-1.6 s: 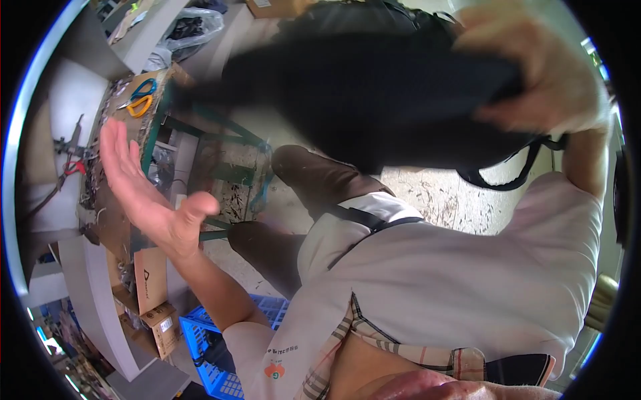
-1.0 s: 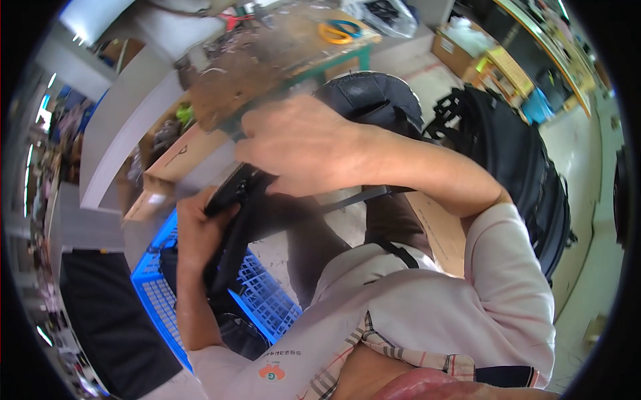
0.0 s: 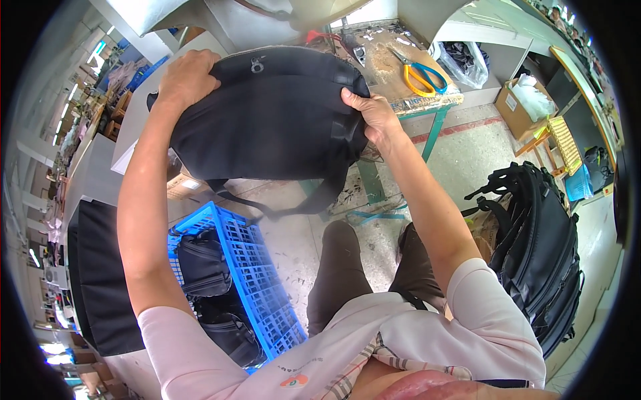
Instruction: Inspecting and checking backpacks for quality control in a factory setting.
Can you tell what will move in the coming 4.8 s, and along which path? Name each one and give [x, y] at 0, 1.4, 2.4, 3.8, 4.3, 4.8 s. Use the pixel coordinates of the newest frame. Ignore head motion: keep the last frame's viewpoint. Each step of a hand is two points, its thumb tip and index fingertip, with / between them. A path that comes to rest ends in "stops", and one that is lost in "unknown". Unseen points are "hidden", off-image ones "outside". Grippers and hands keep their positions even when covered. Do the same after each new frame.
black backpack panel with pale lining: [268, 118] [317, 147] [258, 208] [335, 158] [342, 172] [216, 273]
left hand: [212, 80]/[216, 66] [254, 147]/[257, 142] [212, 216]/[185, 198] [253, 147]/[250, 139] [266, 170]/[215, 155] [153, 302]/[140, 271]
right hand: [343, 91]/[341, 93] [358, 125]/[360, 117] [324, 232]/[309, 196] [409, 132]/[400, 123] [409, 163]/[396, 150] [349, 198]/[347, 174]

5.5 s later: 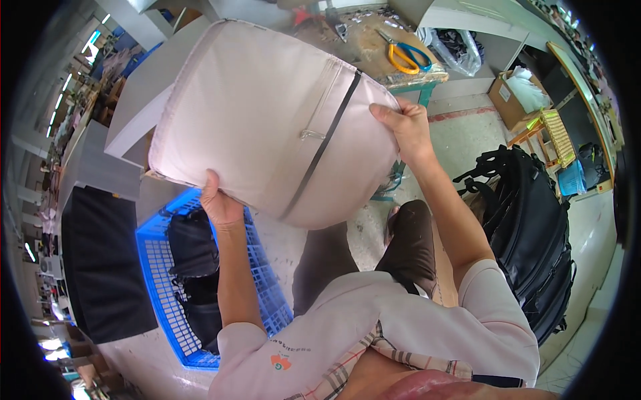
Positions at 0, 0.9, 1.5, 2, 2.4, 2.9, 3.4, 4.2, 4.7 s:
black backpack panel with pale lining: [275, 125] [277, 106] [285, 104] [276, 107] [273, 115] [187, 292] [169, 327] [214, 246] [214, 246]
left hand: [208, 172]/[213, 154] [241, 156]/[241, 142] [256, 158]/[254, 142] [242, 164]/[246, 148] [258, 161]/[255, 146] [232, 241]/[251, 225] [184, 354]/[174, 350] [296, 192]/[290, 177] [318, 199]/[314, 183]
right hand: [374, 110]/[373, 108] [376, 72]/[377, 70] [392, 76]/[391, 74] [369, 65]/[369, 63] [389, 69]/[387, 66] [284, 233]/[268, 229] [272, 261]/[249, 251] [534, 335]/[529, 354] [536, 339]/[534, 351]

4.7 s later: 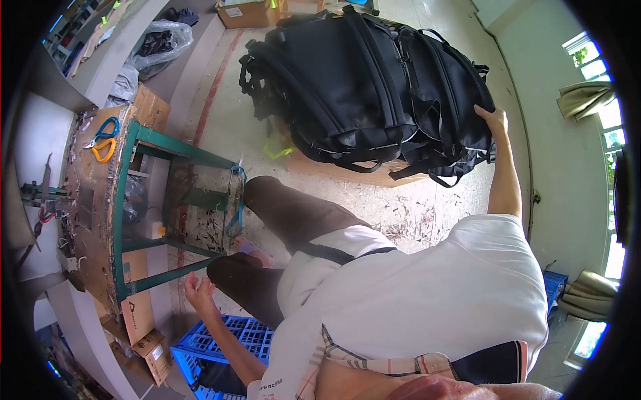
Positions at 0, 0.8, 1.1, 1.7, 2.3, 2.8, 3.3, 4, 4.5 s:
black backpack panel with pale lining: [451, 100] [266, 279] [198, 316] [172, 340] [141, 295] [136, 280] [144, 277] [143, 331] [106, 311]
left hand: [204, 279]/[191, 272] [198, 313]/[170, 278] [190, 367]/[175, 360] [156, 388]/[131, 373] [66, 265]/[63, 270] [64, 244]/[56, 245] [80, 295]/[71, 292] [138, 366]/[131, 359] [76, 306]/[68, 297]
right hand: [476, 107]/[489, 112] [364, 217]/[298, 201] [245, 257]/[195, 258] [178, 266]/[122, 231] [127, 252]/[126, 248] [123, 236]/[124, 235] [156, 243]/[148, 241] [124, 281]/[96, 251] [106, 243]/[107, 238]

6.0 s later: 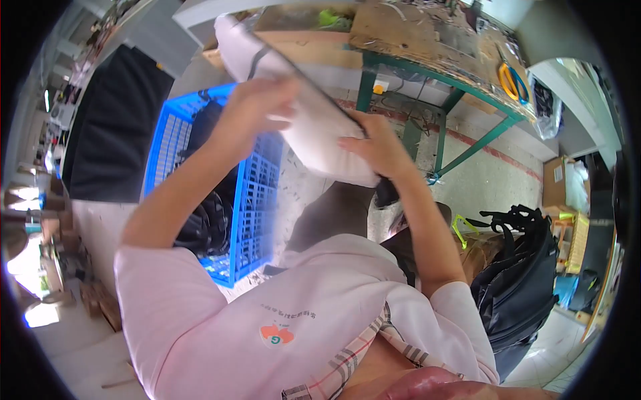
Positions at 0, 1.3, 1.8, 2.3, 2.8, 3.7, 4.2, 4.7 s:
black backpack panel with pale lining: [306, 110] [409, 85] [413, 97] [341, 128] [253, 92] [379, 48] [389, 52] [395, 69]
left hand: [276, 86]/[269, 85] [351, 10]/[344, 3] [363, 23]/[356, 14] [324, 112]/[336, 72] [150, 145]/[164, 124] [308, 40]/[321, 34] [327, 45]/[338, 39] [337, 63]/[348, 61]
right hand: [342, 144]/[338, 121] [482, 100]/[477, 100] [487, 119]/[483, 118] [359, 66]/[373, 63] [359, 221]/[352, 184] [471, 64]/[471, 64] [481, 76]/[481, 74] [489, 95]/[491, 88]

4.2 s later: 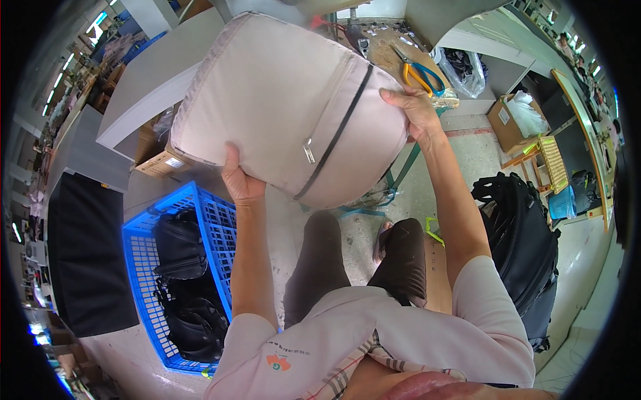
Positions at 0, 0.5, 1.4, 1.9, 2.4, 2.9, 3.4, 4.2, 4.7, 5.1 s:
black backpack panel with pale lining: [290, 110] [303, 123] [165, 336] [173, 327] [180, 318] stops
black backpack panel with pale lining: [523, 240] [523, 240] [523, 240] [523, 240] [533, 276] [363, 275] [280, 175] [306, 139] [285, 150] [263, 156]
left hand: [227, 144]/[236, 129] [244, 155]/[254, 145] [166, 367]/[158, 360] [215, 233]/[208, 223] [400, 236]/[407, 205] [344, 284]/[346, 255] [193, 174]/[192, 160] [229, 144]/[239, 137] [209, 167]/[204, 156] [227, 124]/[222, 114]
right hand: [383, 93]/[383, 90] [398, 110]/[397, 99] [338, 220]/[335, 206] [533, 297]/[531, 305] [537, 288]/[539, 283] [464, 293]/[449, 245] [363, 171]/[361, 143] [356, 119]/[367, 90] [363, 177]/[366, 152] [338, 125]/[336, 119]

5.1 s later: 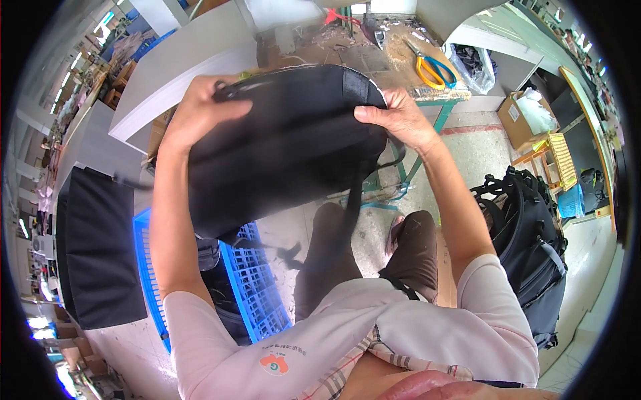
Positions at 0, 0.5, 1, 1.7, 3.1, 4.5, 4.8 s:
black backpack panel with pale lining: [280, 145] [278, 96] [286, 98] [237, 233] [333, 125] [267, 223] [182, 289]
left hand: [248, 110]/[242, 101] [292, 35]/[289, 25] [307, 36]/[303, 27] [196, 218]/[201, 217] [252, 95]/[245, 94] [224, 231]/[224, 195] [112, 326]/[102, 301]
right hand: [355, 113]/[353, 108] [364, 67]/[361, 74] [376, 74]/[369, 82] [245, 279]/[225, 227] [419, 119]/[415, 113] [258, 186]/[244, 153] [341, 272]/[323, 220]

